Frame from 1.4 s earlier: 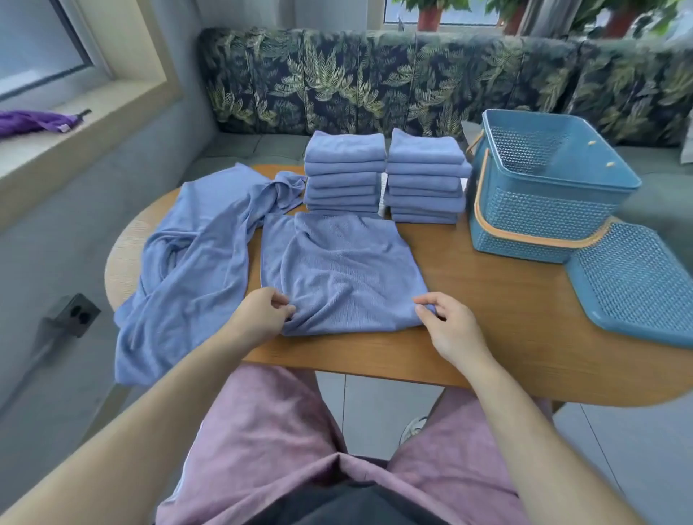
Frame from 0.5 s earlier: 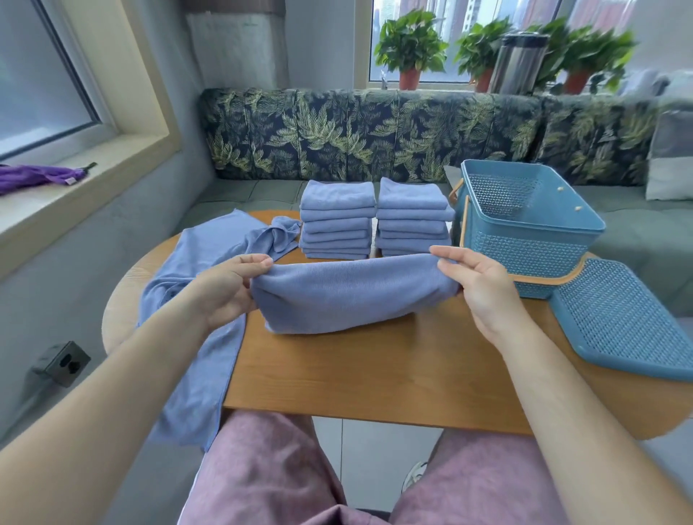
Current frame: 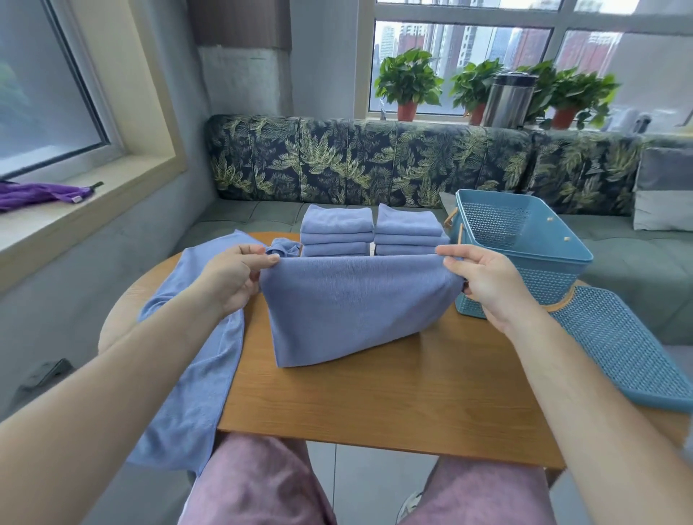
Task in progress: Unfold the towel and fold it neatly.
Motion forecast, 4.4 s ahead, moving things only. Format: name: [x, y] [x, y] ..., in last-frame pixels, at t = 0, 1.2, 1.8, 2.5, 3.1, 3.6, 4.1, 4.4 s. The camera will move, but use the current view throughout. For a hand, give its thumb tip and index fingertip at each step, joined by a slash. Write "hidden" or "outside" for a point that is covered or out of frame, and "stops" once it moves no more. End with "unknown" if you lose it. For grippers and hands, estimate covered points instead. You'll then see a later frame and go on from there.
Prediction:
blue towel: [353, 303] [370, 274] [375, 307] [373, 343] [373, 351] [371, 377] [370, 385] [371, 385]
left hand: [276, 263]/[263, 250] [286, 170]/[292, 161] [294, 325]/[299, 324] [308, 368]/[294, 389] [360, 375]/[355, 344] [368, 361]/[364, 334] [327, 322]/[319, 318] [320, 324]/[315, 323]
right hand: [445, 259]/[436, 250] [460, 178]/[456, 176] [452, 340]/[448, 337] [438, 383]/[453, 400] [382, 379]/[393, 350] [379, 364]/[390, 338] [420, 335]/[425, 331] [422, 335]/[431, 336]

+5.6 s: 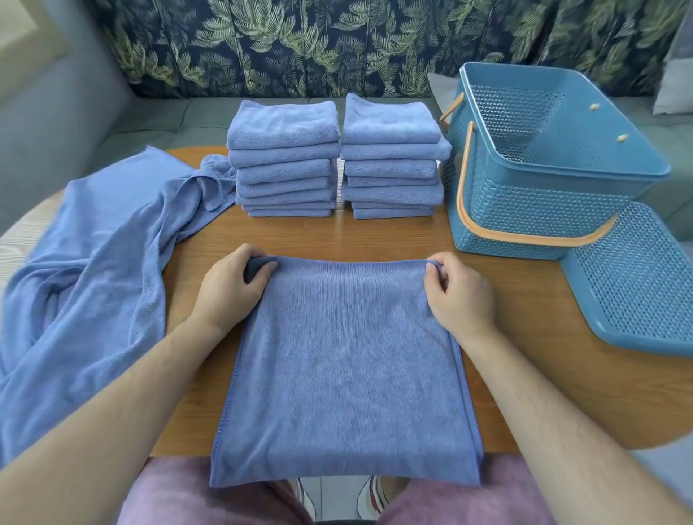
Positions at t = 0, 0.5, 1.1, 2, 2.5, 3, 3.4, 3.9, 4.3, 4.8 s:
blue towel: [346, 368] [346, 369] [347, 365] [306, 293] [329, 317] [333, 144] [336, 305] [338, 344] [334, 308] [333, 304]
left hand: [273, 266]/[263, 263] [270, 265]/[273, 262] [263, 269]/[256, 274] [121, 131]/[117, 145] [79, 46]/[85, 82] [133, 8]/[130, 30] [215, 315]/[208, 320] [237, 310]/[235, 318] [252, 256]/[247, 264] [259, 252]/[249, 255]
right hand: [431, 267]/[430, 269] [433, 271]/[431, 270] [437, 268]/[431, 267] [501, 175]/[495, 173] [566, 93]/[569, 104] [530, 29]/[544, 15] [460, 324]/[467, 321] [443, 316]/[444, 314] [421, 260]/[423, 263] [418, 257]/[423, 258]

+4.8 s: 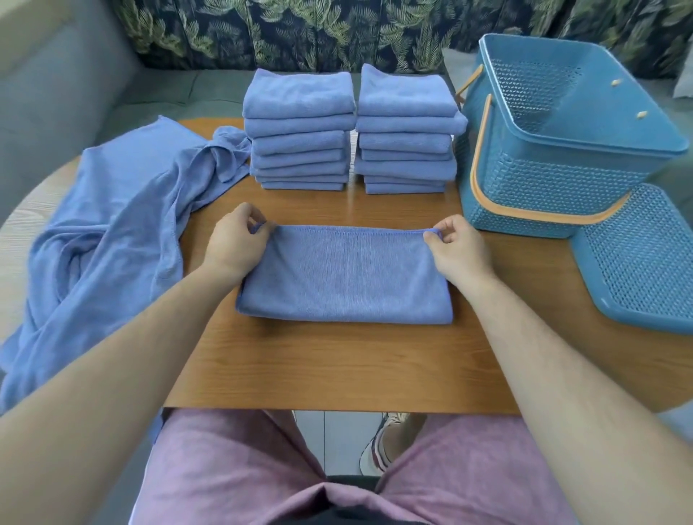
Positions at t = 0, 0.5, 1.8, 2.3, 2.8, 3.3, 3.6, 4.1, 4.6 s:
blue towel: [344, 275] [342, 272] [347, 268] [356, 291] [355, 295] [354, 330] [356, 340] [358, 312] [353, 295]
left hand: [273, 222]/[264, 225] [332, 259]/[330, 232] [339, 269]/[342, 246] [349, 306]/[354, 269] [316, 357]/[334, 313] [305, 427]/[333, 364] [302, 383]/[311, 342] [326, 285]/[308, 236] [330, 284]/[316, 247]
right hand: [429, 231]/[434, 233] [352, 261]/[359, 234] [358, 295]/[350, 270] [361, 299]/[365, 262] [368, 384]/[368, 329] [409, 407]/[376, 379] [406, 387]/[416, 343] [406, 294]/[406, 285] [379, 289]/[398, 259]

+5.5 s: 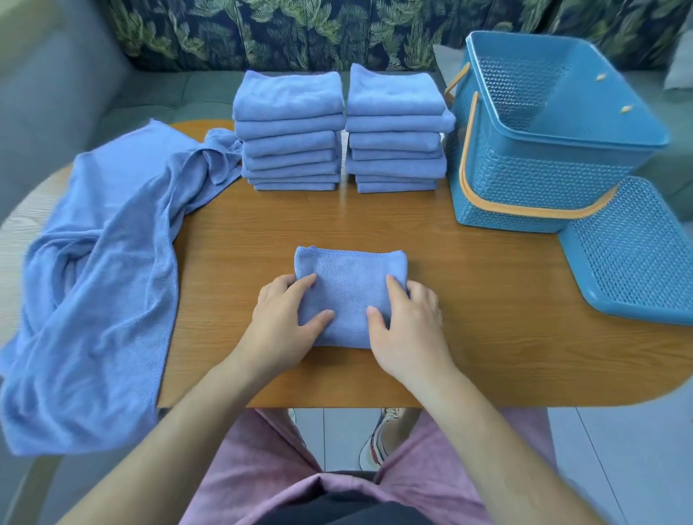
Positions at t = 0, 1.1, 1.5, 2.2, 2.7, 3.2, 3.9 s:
blue towel: [350, 297] [287, 75] [290, 77] [287, 82] stops
blue towel: [110, 292] [110, 292] [110, 292] [110, 292] [118, 309] [117, 303] [191, 323]
left hand: [330, 311]/[312, 276] [259, 78]/[256, 69] [284, 87]/[285, 90] [189, 118]/[200, 109] [126, 235]/[125, 227] [135, 218]/[129, 220] [245, 224]/[235, 231]
right hand: [374, 308]/[390, 278] [320, 79]/[332, 75] [290, 93]/[287, 66] [202, 119]/[199, 98] [135, 229]/[127, 205] [158, 218]/[153, 219] [252, 243]/[241, 237]

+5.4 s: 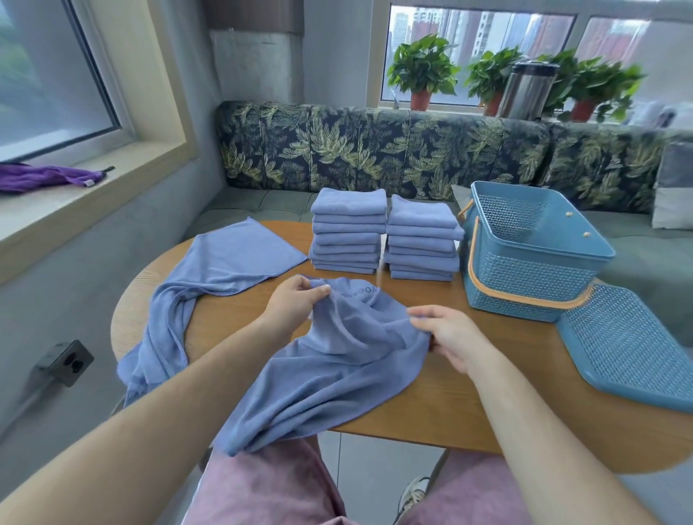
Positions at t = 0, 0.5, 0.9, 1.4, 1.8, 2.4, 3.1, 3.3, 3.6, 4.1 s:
blue towel: [336, 363] [368, 343] [372, 297] [376, 192] [368, 330] [367, 333] [365, 361] [363, 376] [362, 384] [363, 385]
left hand: [328, 286]/[309, 295] [295, 246]/[284, 257] [303, 157]/[287, 164] [296, 125]/[297, 121] [298, 349]/[295, 351] [309, 352]/[315, 337] [359, 350]/[356, 325] [357, 357]/[353, 338] [340, 306]/[339, 299] [329, 307]/[329, 305]
right hand: [410, 324]/[406, 316] [469, 247]/[458, 241] [470, 178]/[473, 177] [476, 143]/[478, 138] [433, 364]/[435, 368] [427, 363]/[423, 350] [378, 352]/[388, 328] [384, 355]/[390, 335] [405, 320]/[407, 310] [420, 322]/[420, 321]

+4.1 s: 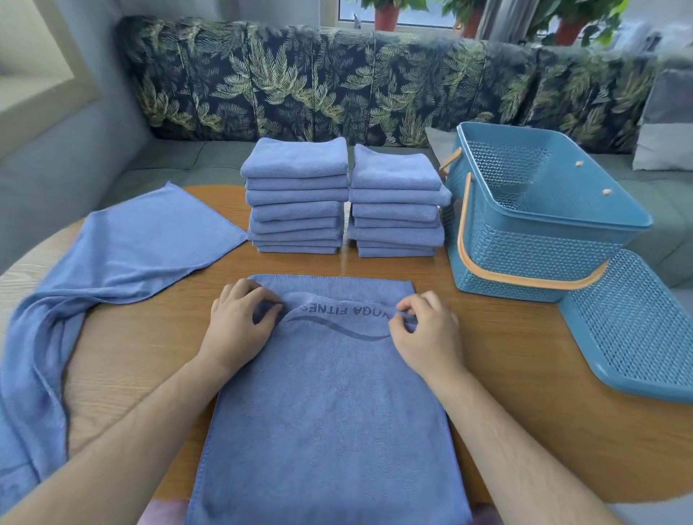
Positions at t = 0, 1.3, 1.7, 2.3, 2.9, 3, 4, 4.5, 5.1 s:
blue towel: [330, 401] [329, 375] [330, 369] [332, 357] [335, 377] [337, 384] [321, 189] [330, 386] [334, 357]
left hand: [279, 308]/[279, 305] [252, 279]/[257, 279] [254, 278]/[256, 280] [246, 280]/[254, 280] [226, 253]/[232, 256] [219, 254]/[223, 257] [143, 90]/[147, 96] [210, 422]/[213, 432] [242, 299]/[244, 304]
right hand: [399, 320]/[399, 318] [402, 291]/[402, 283] [409, 286]/[401, 270] [403, 270]/[399, 271] [427, 246]/[431, 247] [440, 244]/[446, 247] [492, 137]/[486, 135] [455, 421]/[452, 426] [430, 300]/[428, 303]

